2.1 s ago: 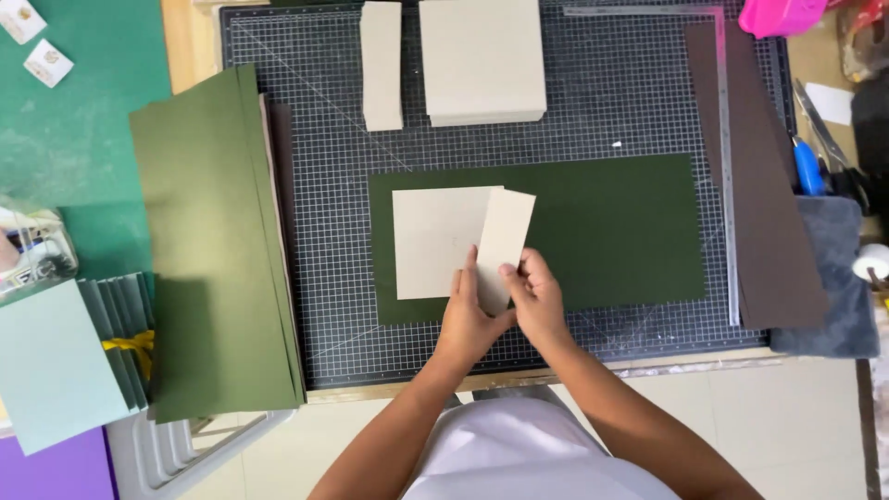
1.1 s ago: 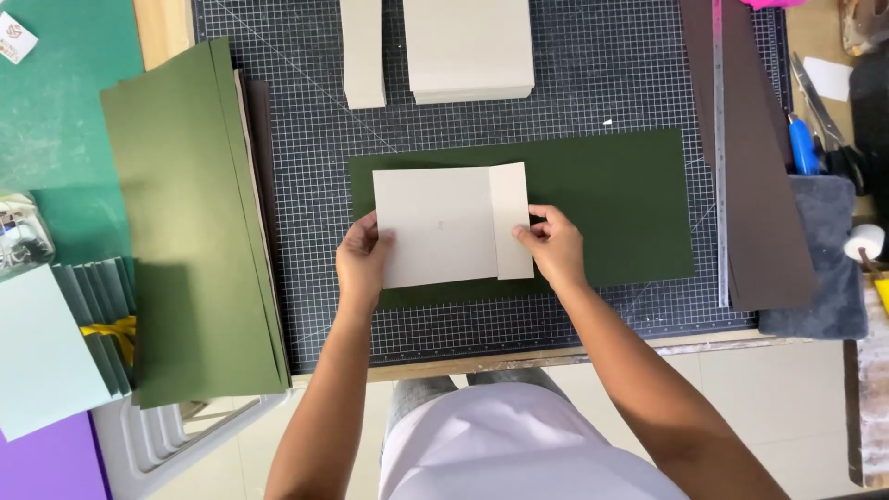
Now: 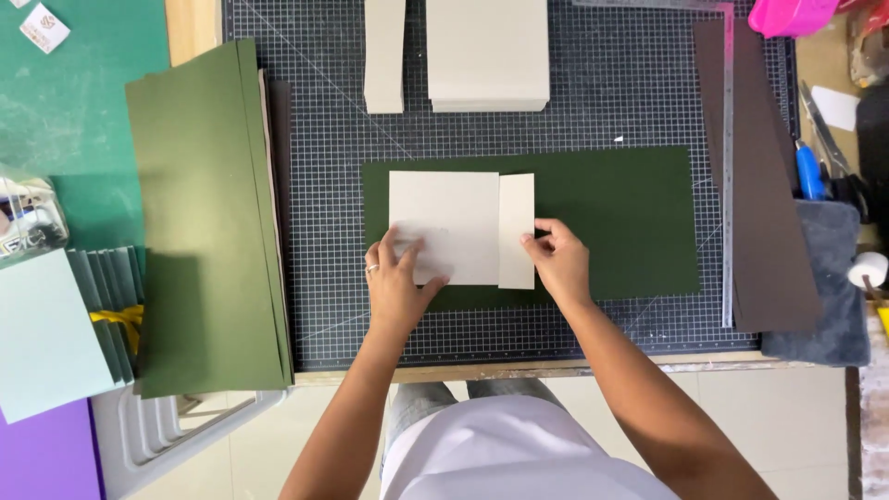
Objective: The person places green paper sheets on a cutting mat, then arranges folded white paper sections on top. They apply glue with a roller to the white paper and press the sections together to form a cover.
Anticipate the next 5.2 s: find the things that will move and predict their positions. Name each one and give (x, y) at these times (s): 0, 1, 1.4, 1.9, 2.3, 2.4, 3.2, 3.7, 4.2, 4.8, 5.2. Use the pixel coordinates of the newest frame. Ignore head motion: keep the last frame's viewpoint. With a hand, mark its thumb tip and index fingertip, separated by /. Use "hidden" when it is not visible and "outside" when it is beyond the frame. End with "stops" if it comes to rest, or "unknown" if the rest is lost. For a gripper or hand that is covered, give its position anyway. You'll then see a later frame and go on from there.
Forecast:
square off-white board: (444, 228) (469, 187) (469, 187) (469, 187) (450, 228) (450, 228) (443, 242) stops
left hand: (444, 282)/(420, 245) (513, 79)/(457, 116) (476, 41)/(421, 49) (458, 38)/(417, 31) (419, 261)/(393, 227) (430, 273)/(395, 235) (436, 291)/(409, 256) (435, 290)/(409, 259) (435, 291)/(408, 259) (428, 288)/(408, 263) (393, 275)/(401, 260)
right hand: (526, 238)/(534, 226) (499, 14)/outside (524, 65)/(554, 39) (511, 86)/(560, 46) (535, 267)/(558, 231) (521, 280)/(549, 234) (534, 253)/(544, 232) stops

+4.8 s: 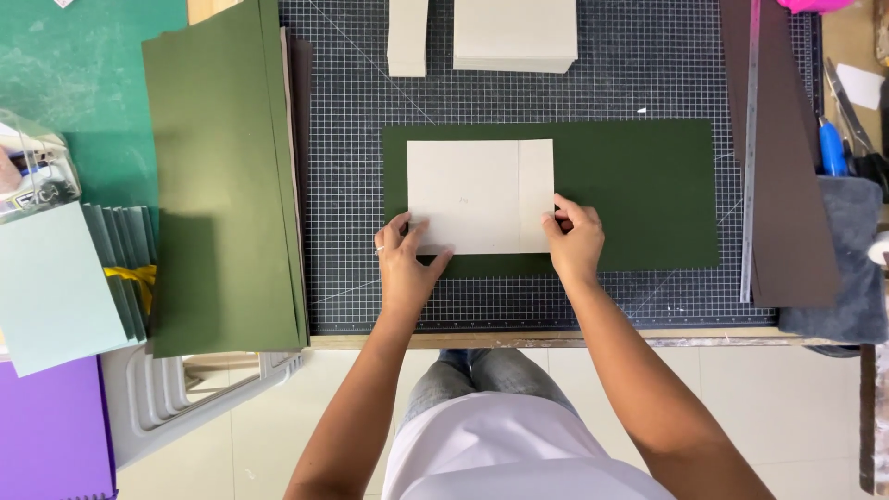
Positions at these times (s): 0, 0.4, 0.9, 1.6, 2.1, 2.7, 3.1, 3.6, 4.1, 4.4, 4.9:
square off-white board: hidden hidden hidden hidden outside outside (633, 147) (613, 193) stops
left hand: (445, 252)/(426, 226) (411, 237)/(419, 222) (411, 239)/(416, 224) (451, 152)/(449, 128) (467, 67)/(452, 42) (473, 44)/(462, 32) (544, 192)/(535, 163) (555, 227)/(546, 177) (554, 228)/(548, 179) (463, 229)/(448, 190) (456, 227)/(437, 198)
right hand: (547, 220)/(556, 200) (552, 223)/(556, 202) (550, 226)/(555, 206) (572, 114)/(581, 96) (564, 58)/(576, 38) (570, 46)/(580, 38) (677, 165)/(686, 143) (659, 207)/(669, 188) (650, 213)/(670, 193) (653, 217)/(669, 195) (645, 221)/(665, 198)

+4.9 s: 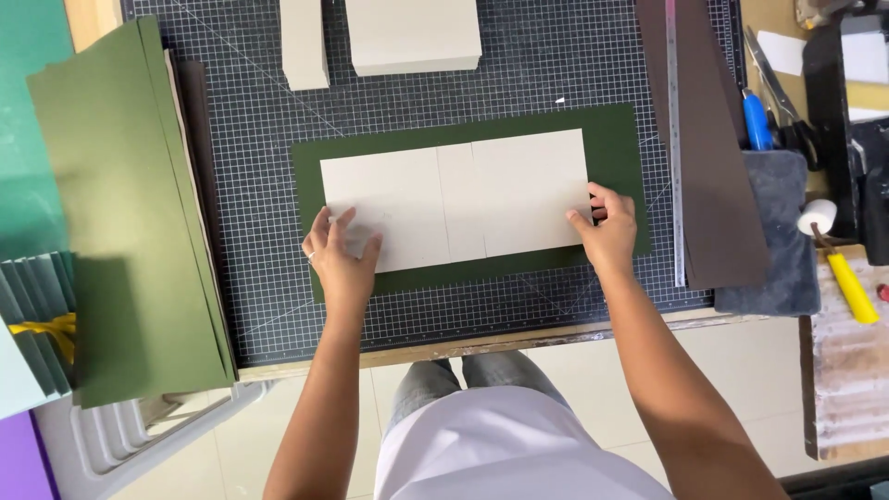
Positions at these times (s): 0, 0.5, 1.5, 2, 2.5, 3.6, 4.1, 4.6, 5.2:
square off-white board: (532, 193) (533, 195) (537, 194) (539, 193) (539, 194) (550, 194) stops
left hand: (379, 241)/(353, 214) (399, 258)/(367, 220) (365, 255)/(356, 224) (362, 255)/(354, 225) (353, 256)/(348, 226) (424, 228)/(418, 200) (632, 262)/(641, 244) (742, 204)/(753, 183) (720, 223)/(722, 200)
right hand: (572, 215)/(590, 189) (576, 211)/(594, 193) (580, 209)/(598, 190) (579, 209)/(597, 189) (588, 209)/(606, 189) (649, 224)/(670, 202) (857, 119)/(873, 100) outside outside

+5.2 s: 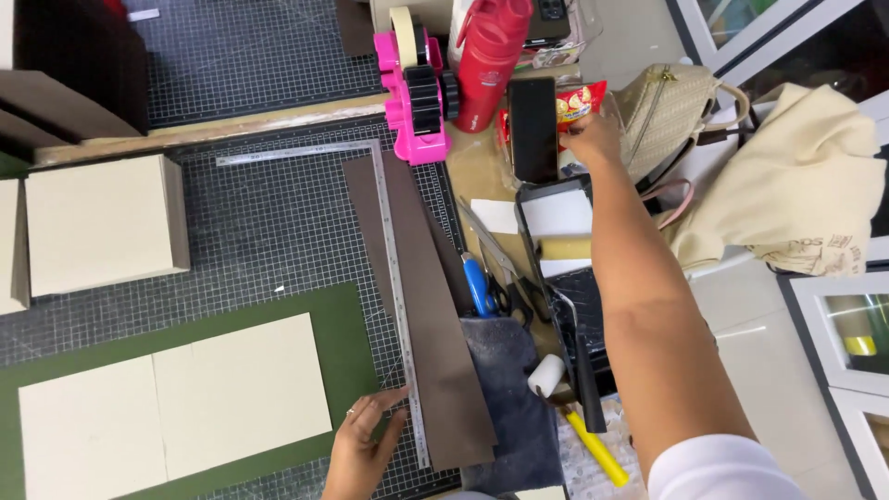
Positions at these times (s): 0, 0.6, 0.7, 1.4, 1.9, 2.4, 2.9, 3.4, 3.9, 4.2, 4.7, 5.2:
red plastic squeegee: (563, 139) (576, 130) (586, 127) (406, 338) (406, 330) stops
glue roller with black handle: (565, 247) (565, 247) (565, 247) (565, 247) (565, 247) (571, 247) (581, 268) (594, 291) (600, 338) (603, 338) (603, 355) (598, 331)
left hand: (403, 417)/(407, 388) (391, 421)/(396, 397) (390, 423)/(395, 398) (360, 481)/(369, 456) outside (565, 431)/(579, 422) (580, 394)/(590, 390) (580, 399)/(581, 402) (576, 398)/(580, 401) (581, 399)/(583, 403) (578, 397)/(591, 395) (579, 398)/(591, 396)
right hand: (556, 136)/(565, 134) (582, 125)/(592, 117) (605, 115)/(613, 110) (410, 357)/(430, 345) (465, 403)/(481, 391) (584, 371)/(595, 333) (625, 385)/(620, 353) (661, 408)/(648, 372) (663, 425)/(655, 402) (666, 419)/(659, 398) (672, 486)/(652, 445) (659, 448)/(639, 409)

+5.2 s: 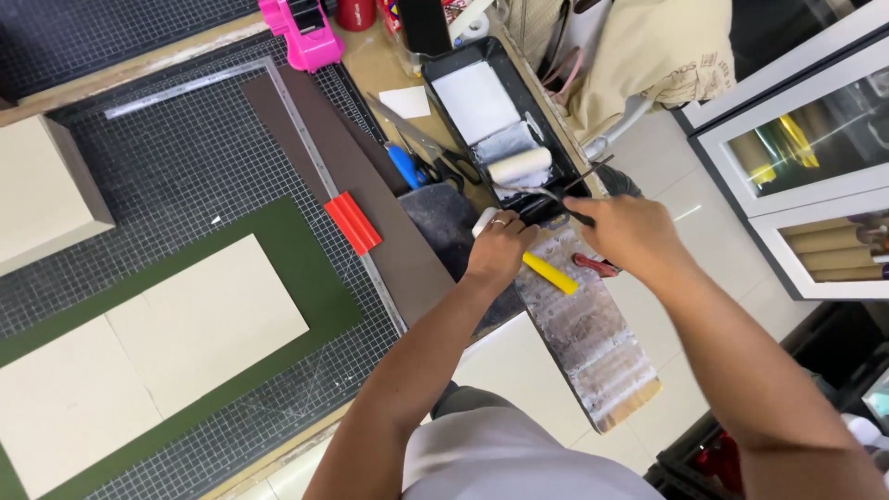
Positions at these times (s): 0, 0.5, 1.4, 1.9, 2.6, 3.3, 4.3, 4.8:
glue roller with black handle: (520, 165) (506, 133) (521, 152) (521, 159) (514, 145) (522, 173) (512, 141) (515, 137)
right hand: (587, 231)/(567, 211) (563, 213)/(551, 193) (578, 219)/(563, 201) (585, 223)/(563, 209) (590, 204)/(574, 190) (596, 217)/(579, 204) (574, 196)/(559, 179) (591, 193)/(575, 175)

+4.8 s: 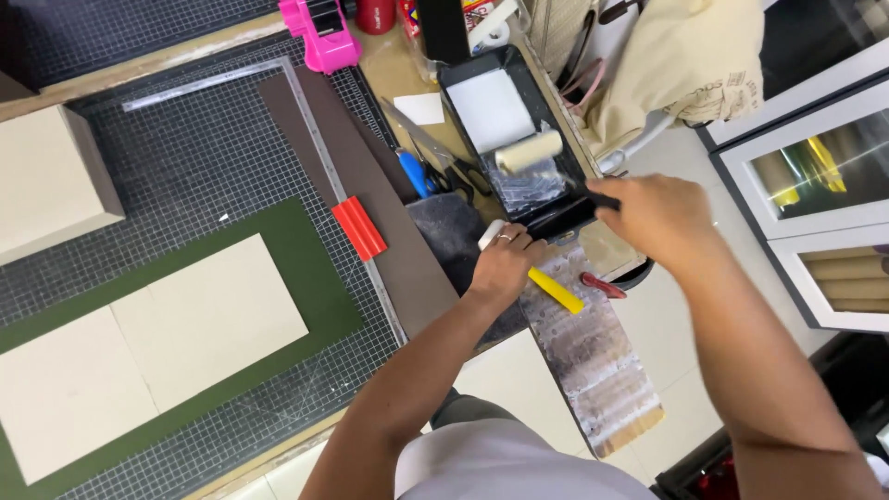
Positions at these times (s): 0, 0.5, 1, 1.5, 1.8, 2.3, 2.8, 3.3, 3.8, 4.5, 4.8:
glue roller with black handle: (529, 151) (524, 160) (521, 153) (524, 166) (534, 181) (518, 150) (292, 232) (235, 280) (241, 278) (210, 289) (247, 271)
left hand: (539, 253)/(535, 254) (536, 249)/(536, 252) (530, 253)/(537, 253) (531, 250)/(533, 255) (535, 248)/(535, 255) (528, 258)/(544, 243) (310, 327)/(274, 312) (192, 377)/(116, 400) stops
right hand: (605, 214)/(589, 193) (586, 220)/(571, 204) (593, 216)/(576, 199) (585, 223)/(570, 206) (600, 236)/(588, 220) (590, 206)/(585, 172) (454, 232)/(421, 215) (363, 232)/(324, 239) (358, 229)/(326, 237) (328, 232)/(295, 244) (359, 214)/(324, 223)

